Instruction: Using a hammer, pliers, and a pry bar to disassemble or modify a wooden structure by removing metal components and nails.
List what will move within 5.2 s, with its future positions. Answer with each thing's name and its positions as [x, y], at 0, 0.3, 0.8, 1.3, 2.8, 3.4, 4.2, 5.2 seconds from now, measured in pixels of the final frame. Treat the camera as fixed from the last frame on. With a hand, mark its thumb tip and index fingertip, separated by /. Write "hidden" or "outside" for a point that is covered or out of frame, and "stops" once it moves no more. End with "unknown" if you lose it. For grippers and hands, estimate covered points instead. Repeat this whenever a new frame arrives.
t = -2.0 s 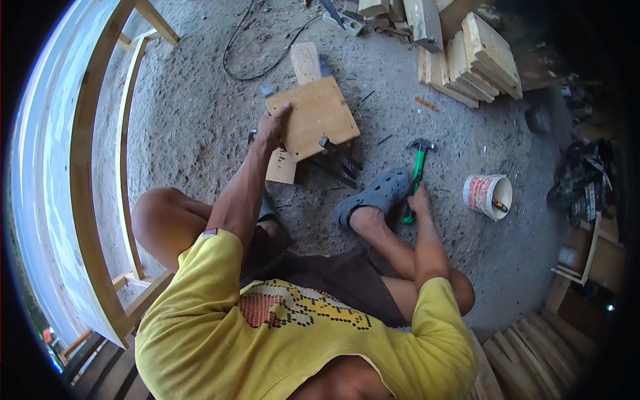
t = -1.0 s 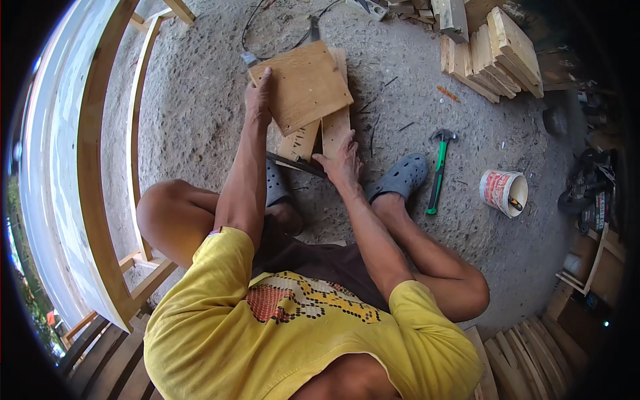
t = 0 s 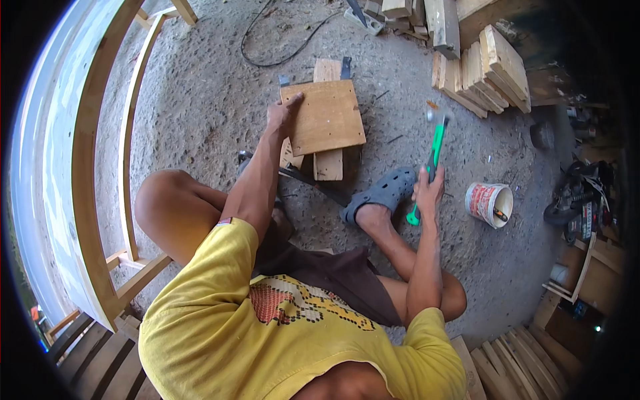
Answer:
square wooden board: [324, 116] [325, 116] [327, 117] [328, 116] [323, 100] [324, 109] [317, 108] [266, 88]
green-handled claw hammer: [434, 160] [534, 166] [406, 126] [390, 165] [410, 172] [472, 181] [430, 176] [420, 182]
dark steel pry bar: [297, 176] [297, 176] [297, 176] [297, 176] [297, 176] [297, 176] [297, 176] [290, 188]
thin metal strip: [346, 68] [345, 68] [345, 67] [344, 67] [300, 147] [304, 161] hidden [253, 145]
left hand: [302, 95]/[299, 99] [301, 95]/[299, 99] [304, 94]/[299, 100] [304, 98]/[301, 106] [307, 82]/[289, 102] [310, 99]/[286, 116] [376, 107]/[343, 84] [266, 71]/[263, 64]
right hand: [420, 170]/[428, 168] [481, 161]/[515, 148] [394, 157]/[411, 139] [379, 181]/[393, 169] [394, 192]/[411, 180] [414, 171]/[448, 166] [421, 193]/[439, 184] [315, 202]/[319, 185]

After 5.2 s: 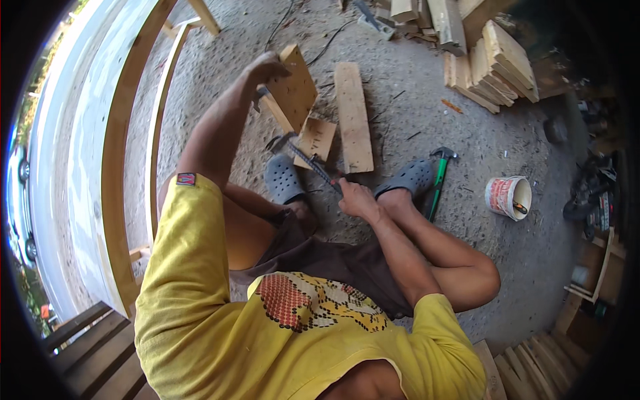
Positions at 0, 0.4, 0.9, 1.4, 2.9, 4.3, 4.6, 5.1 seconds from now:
square wooden board: [291, 89] [233, 91] [240, 109] [240, 109] [232, 103] [244, 115] stops
dark steel pry bar: [318, 170] [296, 166] [288, 155] [232, 127] [274, 128] [277, 135] [261, 131] [248, 124]
thin metal strip: [279, 142] [218, 136] [228, 152] [226, 152] [266, 131] [251, 66] [253, 67] [243, 68]
left hand: [291, 73]/[287, 68] [229, 80]/[220, 59] [232, 102]/[227, 85] [233, 88]/[227, 97] [203, 102]/[215, 113] [236, 113]/[224, 104] [239, 100]/[232, 102] [228, 96]/[223, 106]
right hand: [339, 197]/[343, 181] [356, 186]/[359, 172] [341, 190]/[340, 174] [306, 160]/[305, 150] [330, 179]/[312, 185] [322, 176]/[324, 164] [309, 165]/[310, 153] [292, 155]/[291, 143]

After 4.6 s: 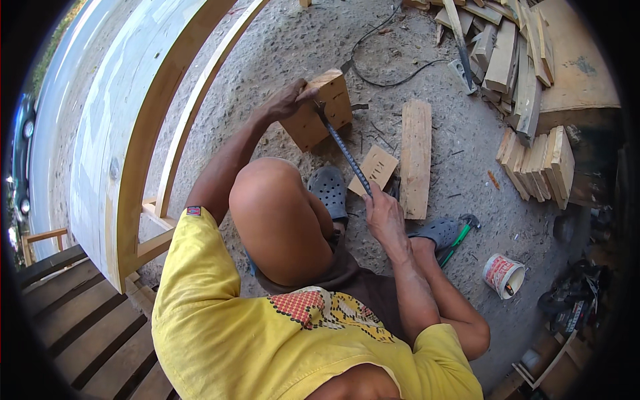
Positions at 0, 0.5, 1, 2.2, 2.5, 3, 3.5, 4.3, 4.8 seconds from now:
square wooden board: [317, 111] [310, 108] [308, 106] [307, 119] [309, 112] [315, 132] [312, 142] [298, 150] [306, 152]
dark steel pry bar: [346, 153] [330, 139] [322, 132] [319, 130] [368, 169] [362, 207] stops
pincer pliers with red-banded grips: [394, 190] [394, 190] [394, 190] [394, 190] [394, 190] [394, 190] [389, 203] [387, 170] [374, 193]
thin metal strip: [346, 67] [332, 61] [325, 60] [308, 74] [320, 62] [349, 114] [350, 134] [359, 155] [366, 168]
left hand: [318, 96]/[306, 91] [305, 84]/[292, 90] [294, 80]/[286, 86] [289, 97]/[278, 98] [304, 93]/[283, 95] [305, 130]/[299, 112] [329, 153]/[345, 128] [330, 165]/[349, 141] [331, 186]/[352, 167]
right hand: [368, 198]/[372, 186] [353, 180]/[355, 166] [344, 172]/[347, 157] [336, 167]/[340, 157] [377, 198]/[364, 196] [369, 229]/[374, 226] [375, 224]/[391, 217] [382, 195]/[376, 182] [409, 216]/[402, 216]

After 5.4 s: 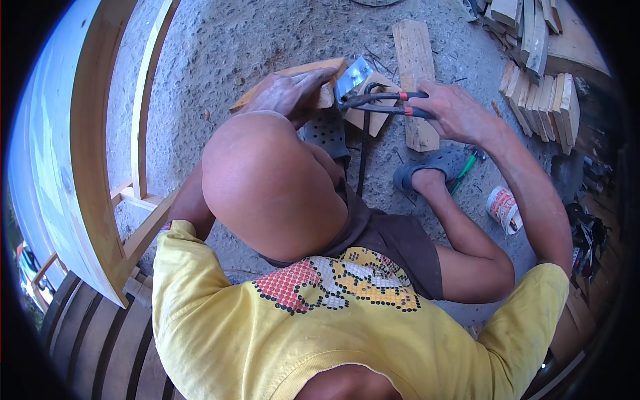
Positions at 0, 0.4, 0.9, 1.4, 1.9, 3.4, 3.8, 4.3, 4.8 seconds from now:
square wooden board: [295, 83] [296, 78] [279, 67] [320, 69] [286, 76] [305, 66] [298, 75] [287, 68] [296, 70]
pincer pliers with red-banded grips: [388, 103] [350, 71] [329, 49] [381, 77] [339, 42] [366, 52] [350, 40] [357, 47] [359, 62]
thin metal strip: [352, 79] [316, 57] [308, 42] [357, 47] [318, 63] [334, 45] [335, 57] [322, 41] [327, 51]
left hand: [305, 112]/[327, 71] [302, 91]/[295, 58] [296, 86]/[284, 57] [335, 79]/[320, 61] [300, 89]/[295, 60] [327, 80]/[304, 57] [313, 91]/[302, 64] [311, 84]/[295, 54] [318, 85]/[301, 59]
right hand: [430, 112]/[412, 107] [416, 91]/[397, 87] [400, 67]/[378, 62] [441, 107]/[412, 91] [395, 43]/[390, 38] [427, 65]/[416, 55] [409, 45]/[402, 42] [408, 55]/[388, 44] [417, 77]/[405, 66]

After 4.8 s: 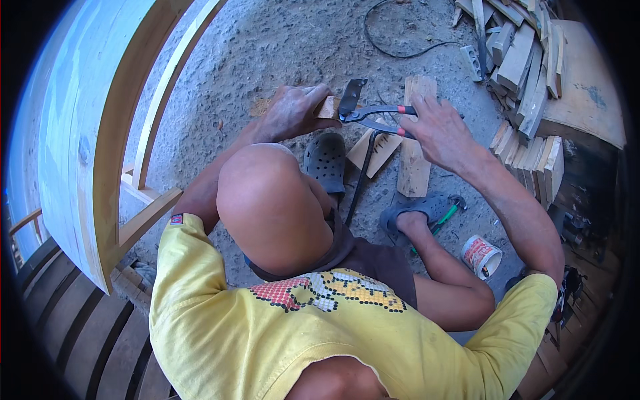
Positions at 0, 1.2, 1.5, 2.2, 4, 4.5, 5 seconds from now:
square wooden board: [320, 107] [321, 109] [309, 116] [302, 95] [363, 133] [337, 120] [328, 119]
pincer pliers with red-banded grips: [383, 119] [383, 122] [373, 115] [448, 124] [491, 308] [410, 163] [395, 150]
thin metal strip: [351, 96] [353, 93] [345, 104] [456, 96] hidden hidden hidden
left hand: [336, 125]/[326, 98] [338, 124]/[327, 100] [324, 132]/[320, 104] [296, 108]/[279, 94] [355, 152]/[366, 135] [347, 130]/[350, 115] [342, 130]/[342, 116]
right hand: [422, 134]/[414, 123] [424, 142]/[410, 131] [407, 118]/[401, 112] [462, 150]/[457, 141] [469, 320]/[486, 306] [430, 192]/[427, 165] [415, 178]/[412, 155]

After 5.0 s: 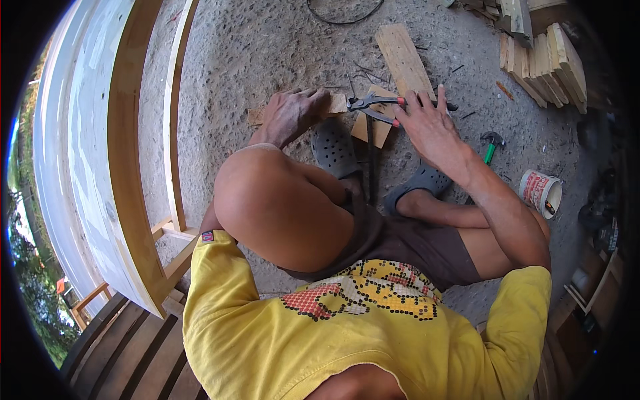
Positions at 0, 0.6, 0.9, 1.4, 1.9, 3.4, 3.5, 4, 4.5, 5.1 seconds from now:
square wooden board: [305, 109] [287, 125] [289, 125] [290, 127] [289, 132] [292, 122] [292, 121] [295, 117] [297, 92] [289, 98]
dark steel pry bar: [371, 155] [371, 155] [371, 155] [371, 155] [371, 155] [371, 155] [371, 155] [371, 155] [371, 155] [376, 141]
pincer pliers with red-banded grips: [382, 108] [361, 117] [365, 115] [372, 116] [369, 123] [358, 107] [355, 107] [373, 108] [448, 127] [455, 130]
left hand: [323, 112]/[317, 100] [314, 143]/[315, 117] [313, 141]/[315, 114] [316, 140]/[315, 118] [312, 154]/[316, 125] [316, 145]/[319, 114] [317, 141]/[318, 111] [325, 131]/[318, 108] [324, 98]/[315, 73] [307, 74]/[298, 70]
right hand: [417, 127]/[402, 105] [385, 110]/[379, 105] [396, 111]/[381, 107] [411, 121]/[392, 111] [402, 115]/[387, 114] [377, 98]/[370, 91] [379, 98]/[372, 92] [416, 115]/[397, 108] [442, 141]/[449, 131] [373, 168]/[380, 162]

